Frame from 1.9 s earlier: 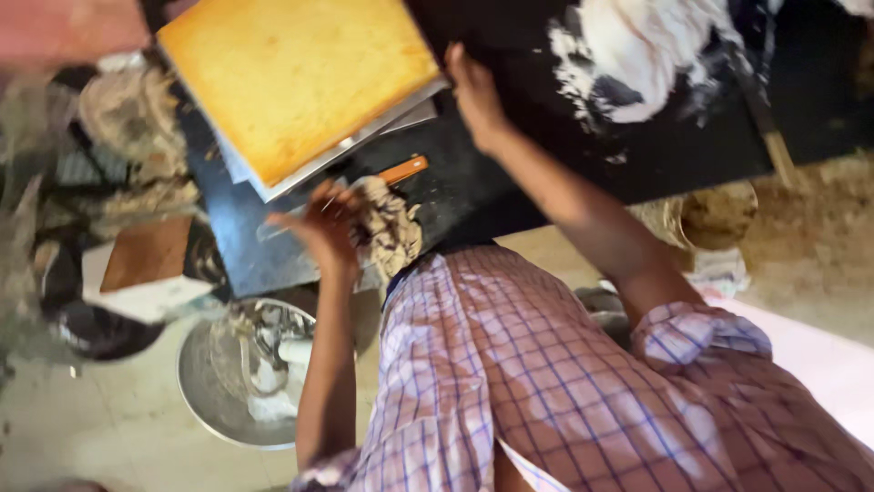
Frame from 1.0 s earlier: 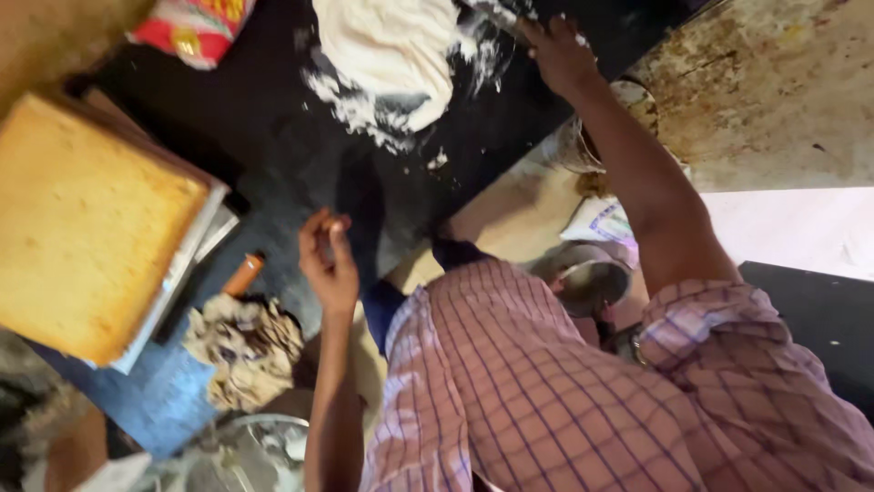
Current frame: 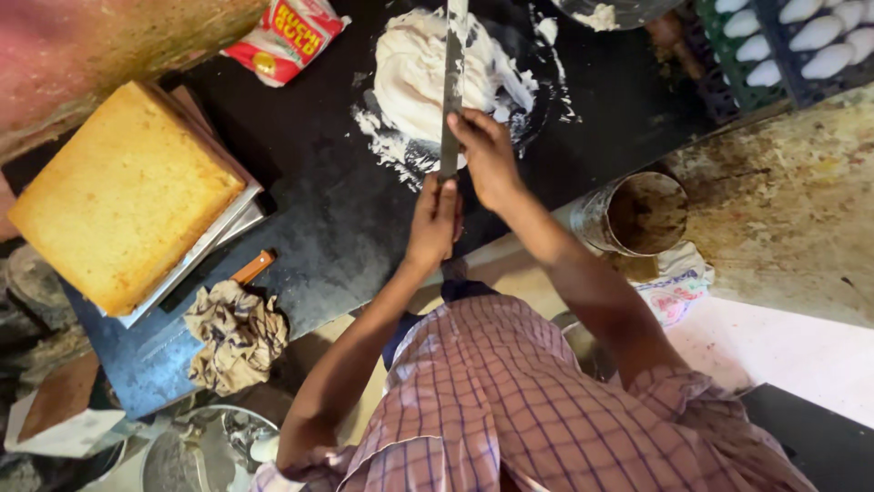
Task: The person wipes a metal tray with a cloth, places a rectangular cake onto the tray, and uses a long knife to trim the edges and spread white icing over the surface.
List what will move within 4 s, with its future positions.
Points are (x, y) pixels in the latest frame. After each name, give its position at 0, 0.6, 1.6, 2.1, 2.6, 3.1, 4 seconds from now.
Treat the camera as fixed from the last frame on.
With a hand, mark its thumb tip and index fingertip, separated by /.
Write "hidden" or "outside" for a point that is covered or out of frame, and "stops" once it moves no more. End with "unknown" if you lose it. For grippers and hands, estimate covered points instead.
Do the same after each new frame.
long steel slicing knife: (453, 89) (396, 141) (282, 164) (314, 192) (298, 218) (302, 190) (299, 158)
golden top cake layer: (128, 197) (128, 197) (128, 197) (128, 197) (158, 218) (167, 200) (158, 173)
flat rectangular metal tray: (141, 205) (141, 205) (141, 205) (141, 205) (166, 226) (173, 207) (167, 180)
left hand: (455, 188)/(459, 192) (390, 235)/(391, 243) (315, 268)/(326, 273) (286, 271)/(270, 269) (170, 311)/(186, 282) (163, 309)/(186, 284) (156, 289)/(182, 283)
right hand: (458, 119)/(455, 118) (417, 112)/(426, 113) (523, 119)/(525, 86) (348, 234)/(340, 228) (351, 252)/(349, 216) (365, 250)/(358, 218) (357, 230)/(353, 199)

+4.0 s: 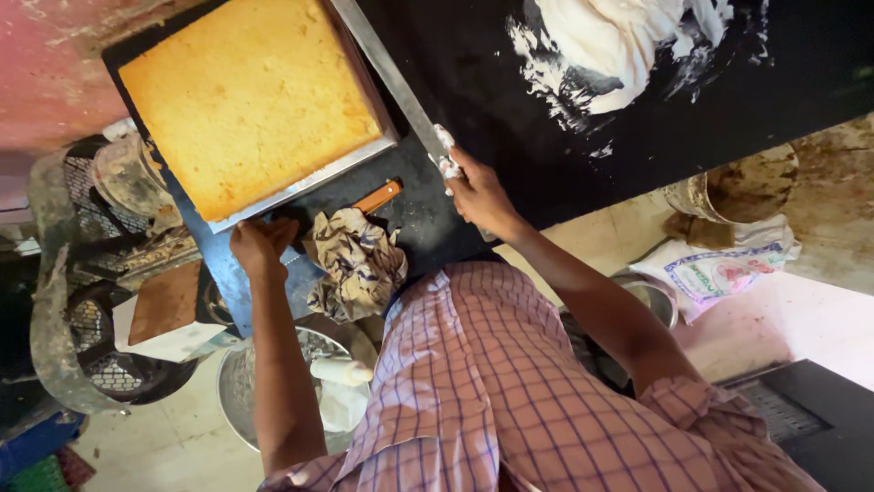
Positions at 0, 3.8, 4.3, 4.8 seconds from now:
long steel slicing knife: (403, 93) (361, 143) (341, 166) (334, 175)
left hand: (239, 220)/(262, 216) (297, 77)/(276, 54) (290, 91)/(264, 55) (261, 117)/(221, 73)
right hand: (446, 176)/(443, 141) (390, 195)/(384, 171) (361, 200)/(356, 172) (371, 224)/(365, 196)

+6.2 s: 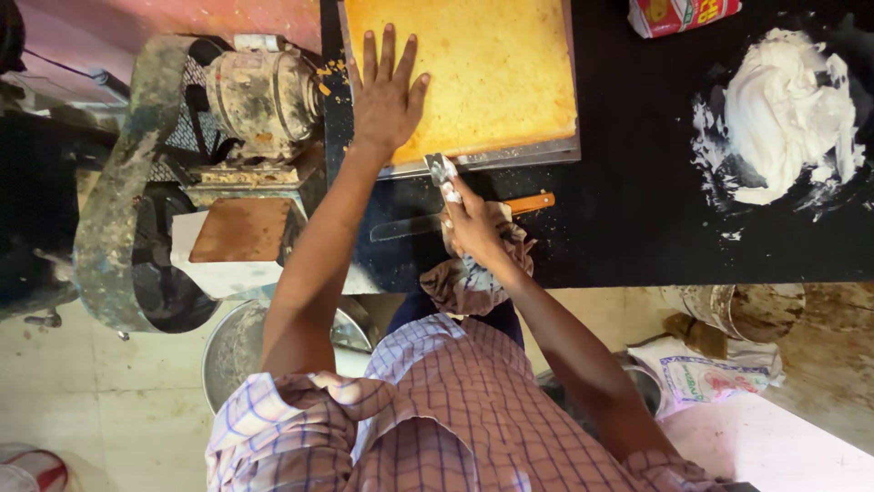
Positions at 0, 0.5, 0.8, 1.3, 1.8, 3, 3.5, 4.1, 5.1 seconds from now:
long steel slicing knife: (436, 164) (420, 154) (409, 157) (401, 160) (394, 161) (349, 130) (468, 210) (728, 202) outside
crumpled stained cloth: (475, 267) (475, 267) (475, 267) (475, 267) (475, 267) (475, 267) (475, 267) (429, 251) (377, 247)
orange-handled serrated knife: (503, 209) (503, 209) (503, 209) (503, 209) (503, 209) (503, 209) (503, 209) (503, 209) (435, 206)
left hand: (421, 77)/(407, 36) (372, 34)/(340, 5) (370, 35)/(340, 6) (368, 35)/(340, 5) (358, 38)/(352, 21) (299, 123)/(292, 98) (408, 209)/(332, 186) (430, 278)/(441, 241) (369, 253)/(397, 221)
right hand: (445, 198)/(446, 175) (438, 205)/(437, 180) (431, 205)/(433, 183) (422, 215)/(425, 191) (411, 219)/(417, 198) (391, 228)/(386, 214) (528, 272)/(507, 256) (683, 309)/(686, 285) (831, 297)/(838, 294)

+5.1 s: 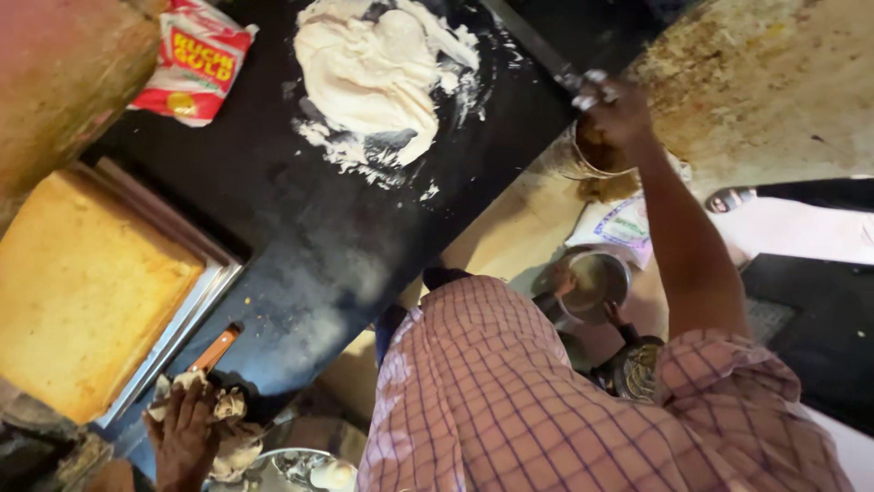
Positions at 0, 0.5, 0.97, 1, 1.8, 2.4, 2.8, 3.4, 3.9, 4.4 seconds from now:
long steel slicing knife: (535, 48) (501, 69) stops
crumpled stained cloth: (208, 424) (198, 431) (189, 447) (185, 447) (439, 266) (647, 11) (642, 52) (460, 134) stops
orange-handled serrated knife: (202, 364) (178, 374) (173, 394) (171, 394) (453, 179) outside (595, 7) (595, 7) hidden hidden
golden top cake layer: (85, 294) (85, 294) (85, 294) (85, 294) (85, 294) (85, 294) (85, 294) (85, 294) outside outside
left hand: (216, 425)/(209, 384) (206, 423)/(163, 379) (196, 423)/(149, 393) (192, 424)/(149, 396) (427, 246)/(416, 187) (622, 19)/(573, 5) (537, 178)/(538, 139) (109, 417)/(142, 374) (17, 419)/(52, 349) (20, 404)/(83, 345)
right hand: (578, 104)/(583, 93) (492, 76)/(502, 46) (365, 171)/(360, 150) (359, 176)/(355, 155) (519, 200)/(528, 175) (634, 62)/(647, 32) (642, 84)/(662, 93) (220, 255)/(199, 234) (150, 217)/(151, 208) (145, 211)/(147, 210)

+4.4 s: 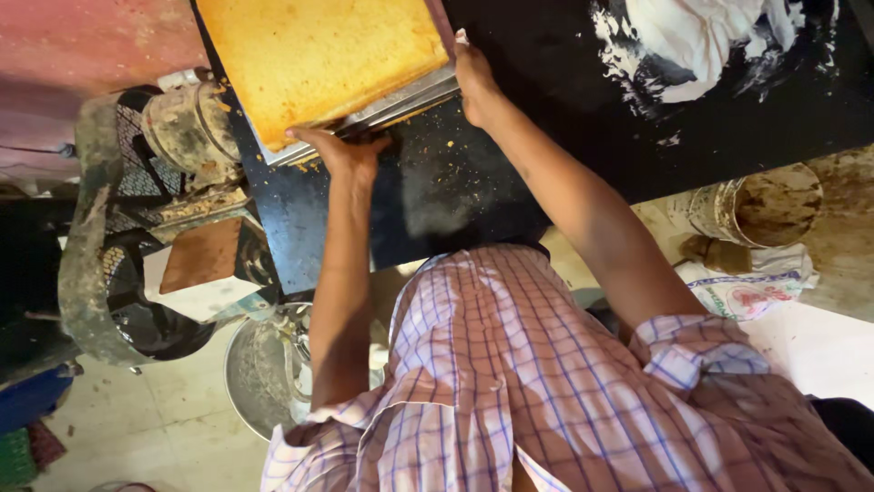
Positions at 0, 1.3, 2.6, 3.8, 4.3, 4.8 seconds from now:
golden top cake layer: (322, 44) (360, 32) (497, 178) (496, 153) stops
left hand: (283, 138)/(325, 124) (234, 32)/(257, 23) (441, 214)/(431, 194) (427, 185)/(423, 174) (443, 174)/(435, 162) (438, 163)/(422, 146)
right hand: (461, 38)/(449, 40) outside (571, 166)/(553, 150) (785, 115)/(795, 107) (848, 80)/(849, 84) unknown

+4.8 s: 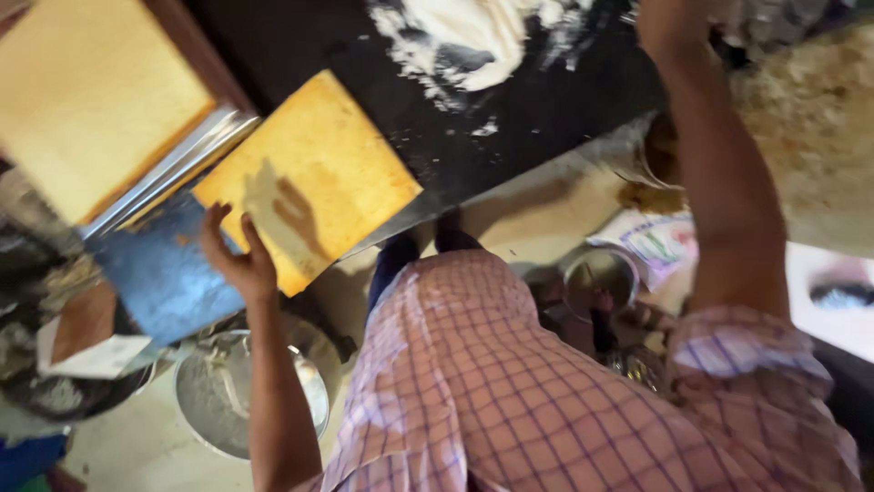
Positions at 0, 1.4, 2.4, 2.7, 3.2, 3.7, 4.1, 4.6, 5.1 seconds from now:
wooden-handled icing spatula: hidden (536, 74) (535, 123) (542, 105) (364, 102) (185, 65) (104, 127) (60, 172) (162, 94)
left hand: (241, 217)/(211, 207) (166, 172)/(179, 173) (176, 221)/(155, 228) (156, 240)/(135, 248) (98, 257)/(64, 267) (98, 233)/(75, 221) stops

